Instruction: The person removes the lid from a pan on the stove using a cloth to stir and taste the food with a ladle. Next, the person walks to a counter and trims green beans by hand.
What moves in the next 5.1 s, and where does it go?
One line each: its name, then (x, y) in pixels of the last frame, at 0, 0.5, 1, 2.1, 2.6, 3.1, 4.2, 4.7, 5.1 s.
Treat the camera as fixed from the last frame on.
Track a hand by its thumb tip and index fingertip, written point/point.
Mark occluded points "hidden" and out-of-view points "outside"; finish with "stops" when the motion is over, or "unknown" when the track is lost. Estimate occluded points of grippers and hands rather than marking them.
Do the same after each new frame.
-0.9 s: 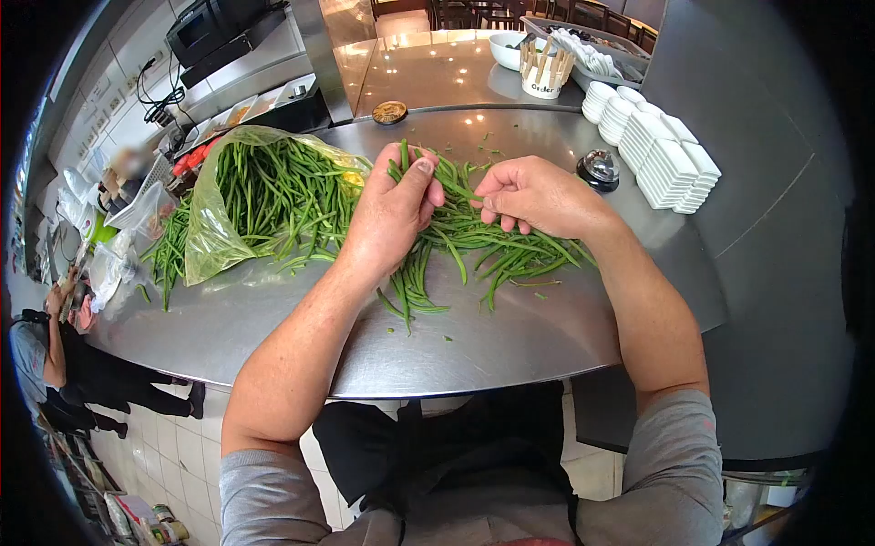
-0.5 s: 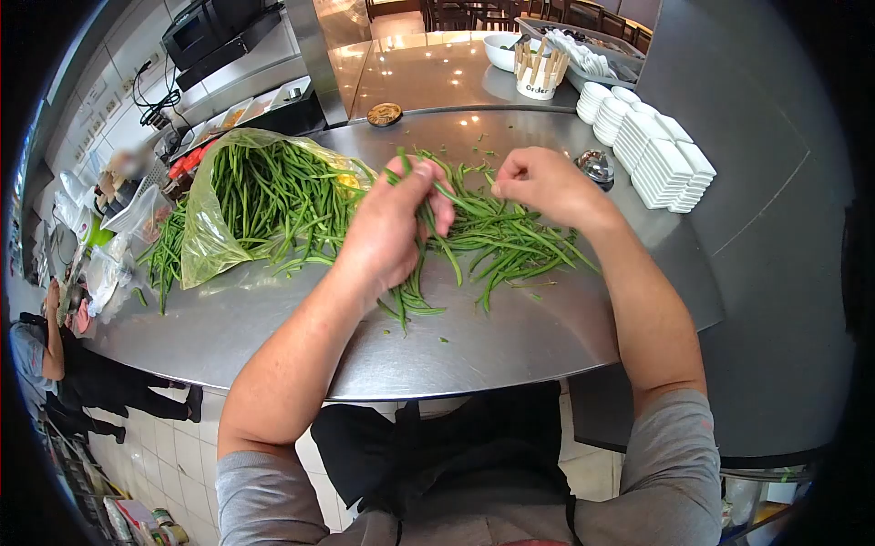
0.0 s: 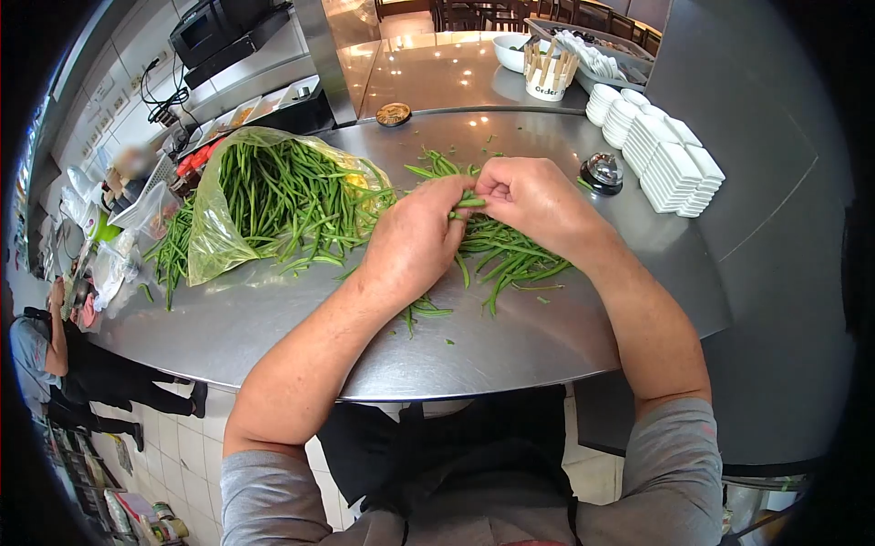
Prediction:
bunch of green beans: (448, 207) (442, 202) (426, 174) (437, 191) (439, 193) (442, 188) (399, 184) (444, 203) (437, 196)
left hand: (463, 211)/(466, 188) (445, 208)/(439, 200) (443, 179)/(444, 180) (455, 194)/(455, 189) (459, 200)/(450, 192) (466, 196)/(463, 189) (399, 149)/(413, 150) (460, 214)/(460, 202) (457, 206)/(451, 204)
right hand: (483, 203)/(488, 197) (493, 193)/(492, 191) (494, 160)/(481, 172) (470, 202)/(473, 183) (491, 188)/(491, 185) (480, 172)/(476, 177) (466, 228)/(485, 230) (476, 215)/(488, 212) (476, 201)/(476, 195)

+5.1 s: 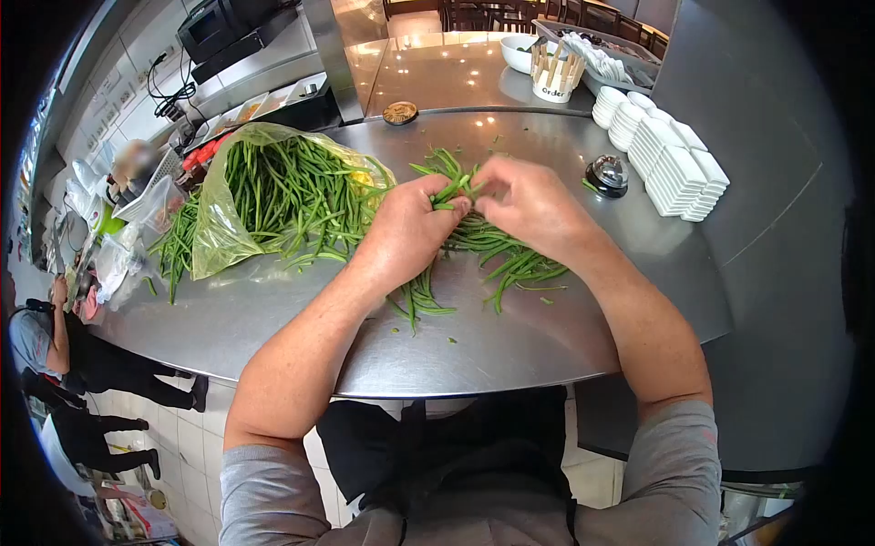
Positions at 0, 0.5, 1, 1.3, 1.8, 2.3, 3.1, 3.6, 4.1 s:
bunch of green beans: (443, 195) (436, 190) (419, 174) (409, 189) (447, 205) (446, 197) (415, 173) (453, 216) hidden
left hand: (462, 205)/(456, 204) (459, 194)/(459, 199) (441, 167)/(452, 171) (422, 154)/(437, 160) (454, 210)/(447, 201) (457, 207)/(448, 198) (436, 161)/(444, 163) (430, 232)/(441, 206) (183, 161)/(151, 140)
right hand: (481, 200)/(481, 194) (494, 178)/(489, 180) (483, 199)/(485, 204) (484, 239)/(489, 235) (477, 210)/(478, 204) (489, 196)/(488, 191) (484, 203)/(477, 205) (531, 167)/(529, 143) (547, 188)/(548, 178)

